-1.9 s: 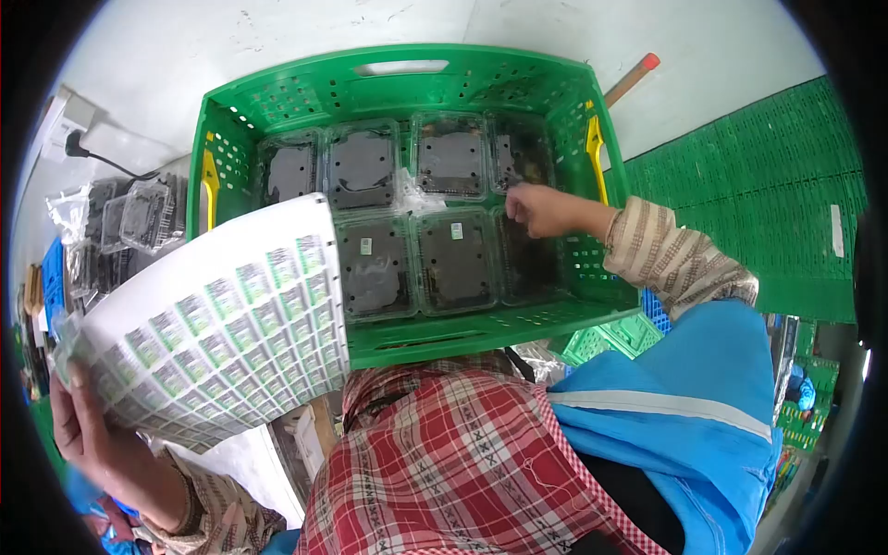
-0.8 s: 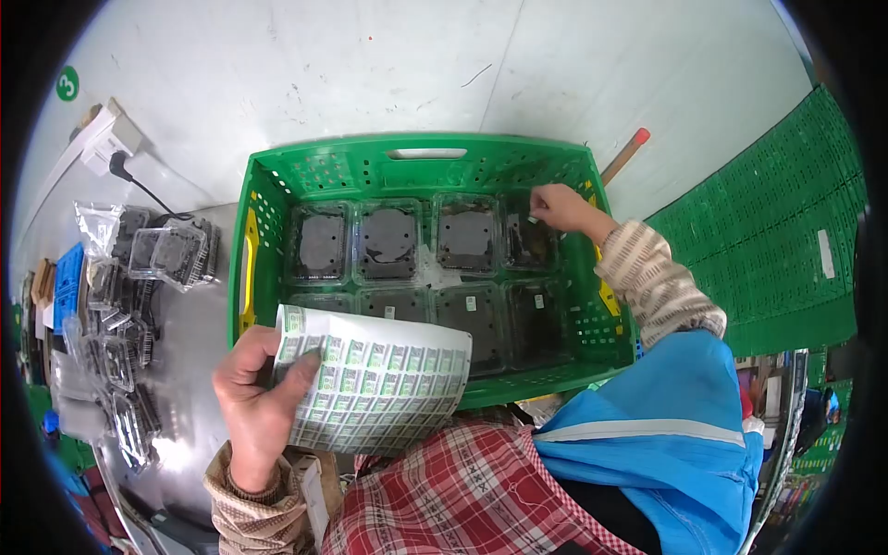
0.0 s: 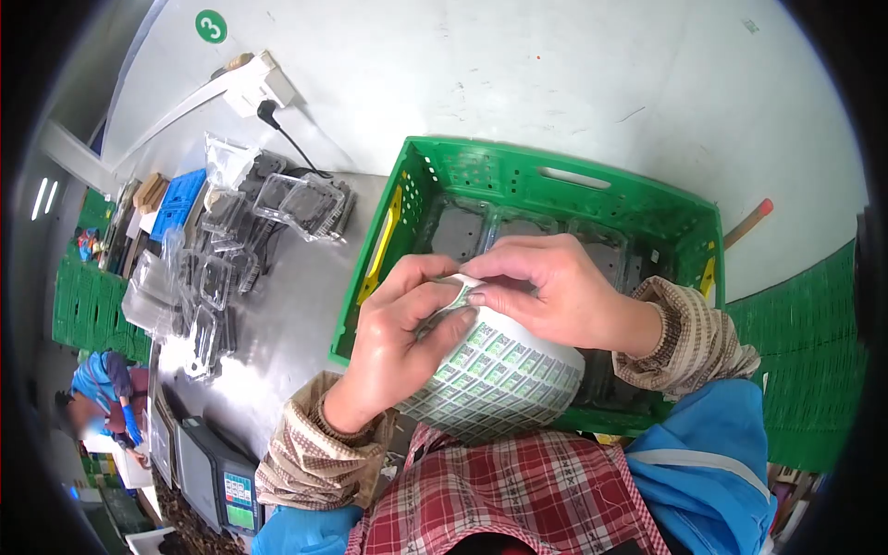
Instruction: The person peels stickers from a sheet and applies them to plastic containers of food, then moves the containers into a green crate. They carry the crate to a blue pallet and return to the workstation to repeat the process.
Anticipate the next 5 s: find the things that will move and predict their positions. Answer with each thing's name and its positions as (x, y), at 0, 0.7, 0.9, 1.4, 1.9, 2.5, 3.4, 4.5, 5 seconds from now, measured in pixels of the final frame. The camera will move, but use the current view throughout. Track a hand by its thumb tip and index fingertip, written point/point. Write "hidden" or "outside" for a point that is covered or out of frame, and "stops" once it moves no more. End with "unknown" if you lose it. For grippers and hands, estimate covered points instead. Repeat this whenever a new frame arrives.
sheet of green stickers: (493, 364) (426, 352) (434, 361) (435, 364) (421, 362) (366, 344) (316, 334) stops
clear food container: (311, 203) (311, 203) (311, 203) (311, 203) (311, 203) (311, 203) (311, 203) (461, 234) (451, 232)
small green sticker: hidden (507, 264) (503, 264) (465, 244) (558, 229) hidden hidden hidden hidden
left hand: (469, 312)/(467, 294) (345, 296)/(344, 296) (358, 317)/(359, 309) (372, 321)/(369, 316) (340, 309)/(341, 305) (284, 313)/(287, 309) (259, 323)/(252, 331) (427, 248)/(406, 238) (422, 276)/(416, 248)
right hand: (484, 303)/(468, 279) (517, 327)/(513, 260) (518, 318)/(508, 261) (506, 294)/(481, 238) (576, 261)/(569, 245) (562, 229)/(566, 215) (420, 205)/(428, 186) (455, 183)/(448, 162) (444, 209)/(427, 194)

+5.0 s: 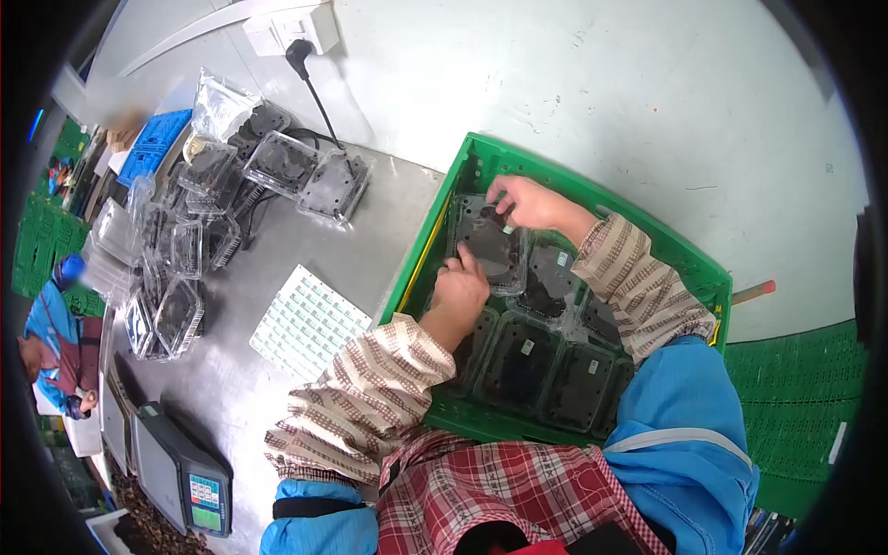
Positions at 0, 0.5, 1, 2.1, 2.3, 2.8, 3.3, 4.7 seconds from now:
clear food container: hidden (191, 339) (189, 350) (176, 358) (176, 358) (213, 350) (334, 320) hidden
clear food container: hidden hidden (157, 277) (177, 337) (175, 333) (181, 345) (414, 366) hidden
clear food container: hidden hidden hidden (156, 319) (165, 318) (184, 386) (243, 311) hidden
clear food container: hidden hidden (160, 336) (160, 336) (160, 336) (188, 337) (277, 336) hidden
left hand: (467, 290)/(464, 257) (468, 292)/(463, 265) (182, 344)/(166, 343) (137, 335)/(141, 328) (149, 334)/(153, 326) (159, 392)/(163, 377) (203, 380)/(207, 325) (170, 305)/(175, 311)
right hand: (512, 224)/(493, 201) (486, 211)/(472, 202) (278, 243)/(282, 225) (189, 352)/(198, 335) (188, 347)/(198, 333) (194, 359)/(210, 354) (467, 423)/(473, 345) (215, 265)/(233, 264)

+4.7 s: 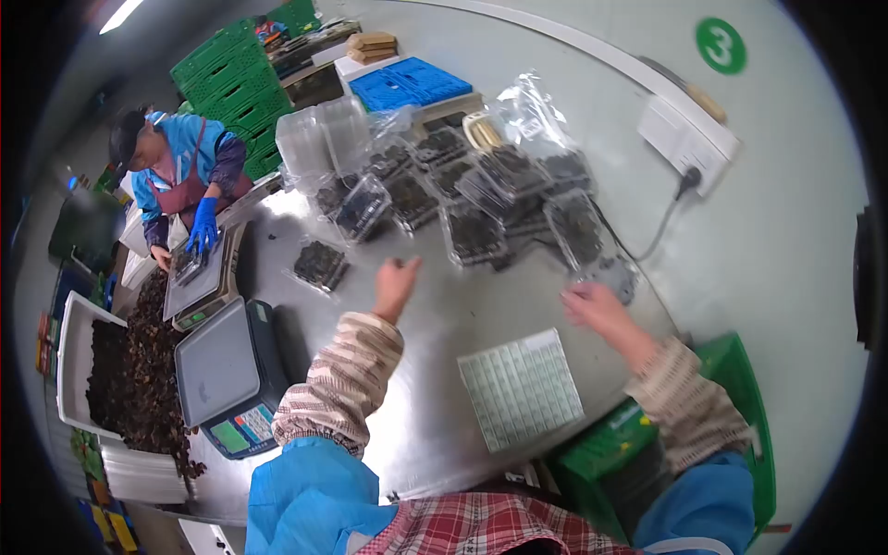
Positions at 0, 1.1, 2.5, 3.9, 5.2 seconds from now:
sheet of green stickers: (520, 388) (520, 388) (520, 388) (528, 400) (626, 479)
clear food container: (362, 207) (306, 239) (604, 358) (680, 504) (680, 504)
clear food container: (320, 264) (320, 264) (633, 352) (690, 530) (690, 530)
clear food container: (511, 172) (396, 179) (723, 377) outside outside
left hand: (416, 259)/(404, 264) (295, 238)/(291, 242) (604, 355)/(618, 347) (554, 421)/(520, 408) (730, 547)/(738, 541)
right hand: (564, 294)/(566, 301) (389, 177)/(391, 177) (738, 411)/(725, 388) (745, 522)/(752, 516) (738, 534)/(745, 519)

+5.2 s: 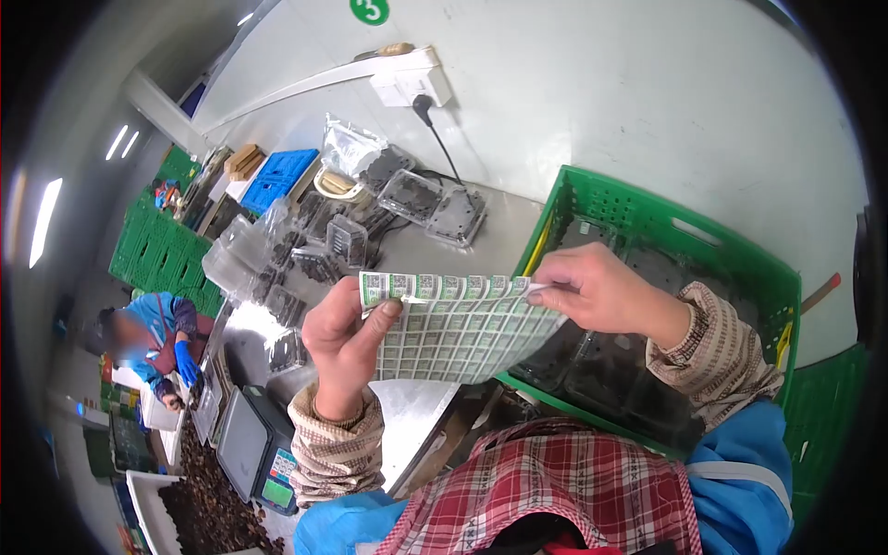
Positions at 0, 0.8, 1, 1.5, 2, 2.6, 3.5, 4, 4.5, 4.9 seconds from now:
sheet of green stickers: (451, 327) (542, 318) (497, 314) (519, 328) (521, 325) (512, 326) (577, 350) (489, 322) (450, 352) (404, 376)
left hand: (393, 301)/(389, 290) (516, 230)/(508, 247) (448, 252)/(450, 250) (481, 271)/(482, 269) (480, 272)/(481, 265) (474, 276)/(471, 268) (587, 281)/(589, 268) (466, 271)/(457, 260) (407, 321)/(400, 312) (334, 371)/(335, 373)
right hand: (535, 310)/(536, 291) (583, 257)/(583, 246) (667, 236)/(667, 236) (705, 254)/(705, 244) (747, 285)/(742, 270) (722, 350)/(711, 331) (612, 269)/(610, 252) (667, 332)/(672, 329) (610, 317)/(615, 300) (536, 309)/(532, 284)

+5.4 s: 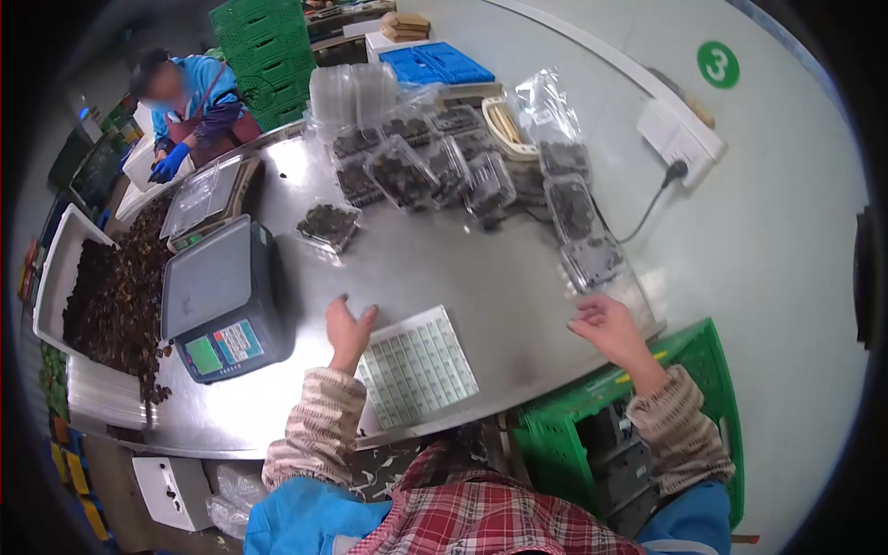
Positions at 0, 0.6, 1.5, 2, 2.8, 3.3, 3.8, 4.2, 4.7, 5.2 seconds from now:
clear food container: (402, 173) (392, 152) (384, 232) (384, 232) (403, 235) (708, 406) (683, 437) stops
clear food container: (488, 183) (463, 161) (452, 229) (452, 229) (626, 348) (715, 420) (697, 482) stops
clear food container: (329, 226) (329, 226) (330, 215) (381, 238) (378, 235) (705, 373) (709, 394) (685, 385) hidden hidden
clear food container: (447, 169) (447, 169) (430, 181) (440, 173) (455, 224) (741, 441) (717, 511) (705, 517) hidden hidden
clear food container: (592, 261) (592, 261) (592, 261) (592, 261) (592, 261) (592, 261) (592, 261) (592, 261) (592, 261) (561, 259)
clear food container: (570, 207) (570, 207) (570, 207) (570, 207) (570, 207) (570, 207) (570, 207) (570, 207) (570, 207) (536, 192)
left hand: (370, 309)/(340, 298) (388, 159)/(385, 166) (316, 194)/(308, 207) (360, 203)/(348, 204) (374, 214)/(389, 221) (744, 371)/(738, 361) (741, 398)/(734, 391) (699, 397)/(703, 387) (554, 206)/(536, 208) (537, 176)/(532, 177)
right hand: (572, 325)/(580, 308) (463, 167)/(483, 168) (426, 163)/(451, 150) (433, 154)/(447, 151) (478, 211)/(478, 215) (758, 459)/(756, 448) (744, 519)/(738, 514) (720, 502)/(742, 497) (618, 239)/(630, 251) (574, 237)/(590, 235)

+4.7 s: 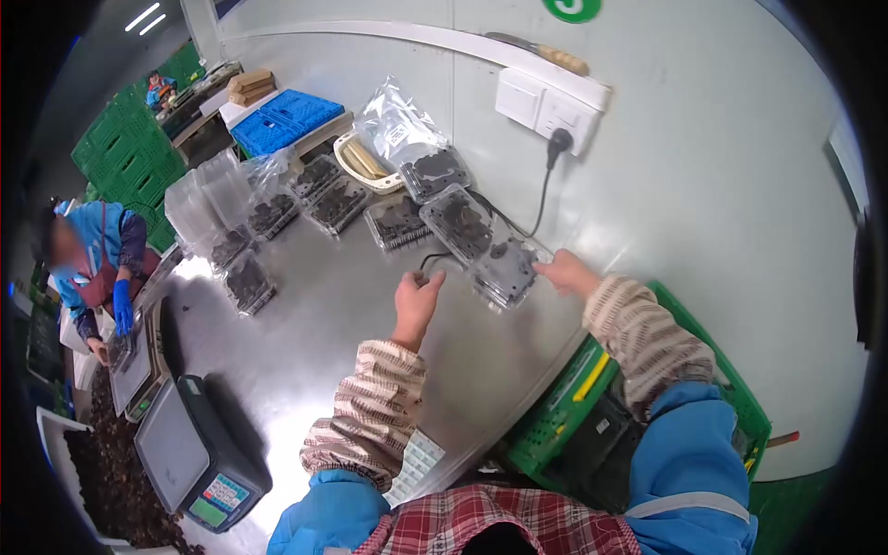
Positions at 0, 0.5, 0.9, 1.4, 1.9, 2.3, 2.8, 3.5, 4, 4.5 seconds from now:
sheet of green stickers: (413, 465) (413, 465) (413, 465) (413, 465) (413, 465) (413, 465) (413, 465) (413, 465) (413, 465) (388, 457)
clear food container: (505, 272) (480, 298) (416, 328) stops
clear food container: (459, 223) (426, 236) (365, 243) (392, 239) (326, 391) (351, 353) (360, 363) (621, 448) (578, 444) (578, 444)
clear food container: (436, 173) (436, 173) (445, 188) (458, 193) (444, 323) (414, 326) (503, 329) (723, 510) (703, 516) (689, 539)
clear food container: (398, 222) (398, 222) (398, 222) (362, 276) (325, 337) (326, 329) (398, 341) (629, 478) stops
left hand: (441, 272)/(425, 275) (415, 228)/(411, 228) (339, 223)/(343, 222) (366, 217)/(371, 219) (292, 354)/(300, 348) (308, 324)/(327, 329) (358, 370)/(380, 367) (701, 461)/(690, 461) (643, 484)/(651, 467) (379, 482)/(367, 470)
right hand: (530, 269)/(549, 270) (481, 279)/(499, 261) (443, 175)/(448, 190) (448, 182)/(445, 184) (431, 298)/(428, 298) (402, 297)/(411, 298) (592, 342)/(576, 335) (746, 513)/(742, 509) (727, 518)/(725, 514) (712, 518)/(713, 510)

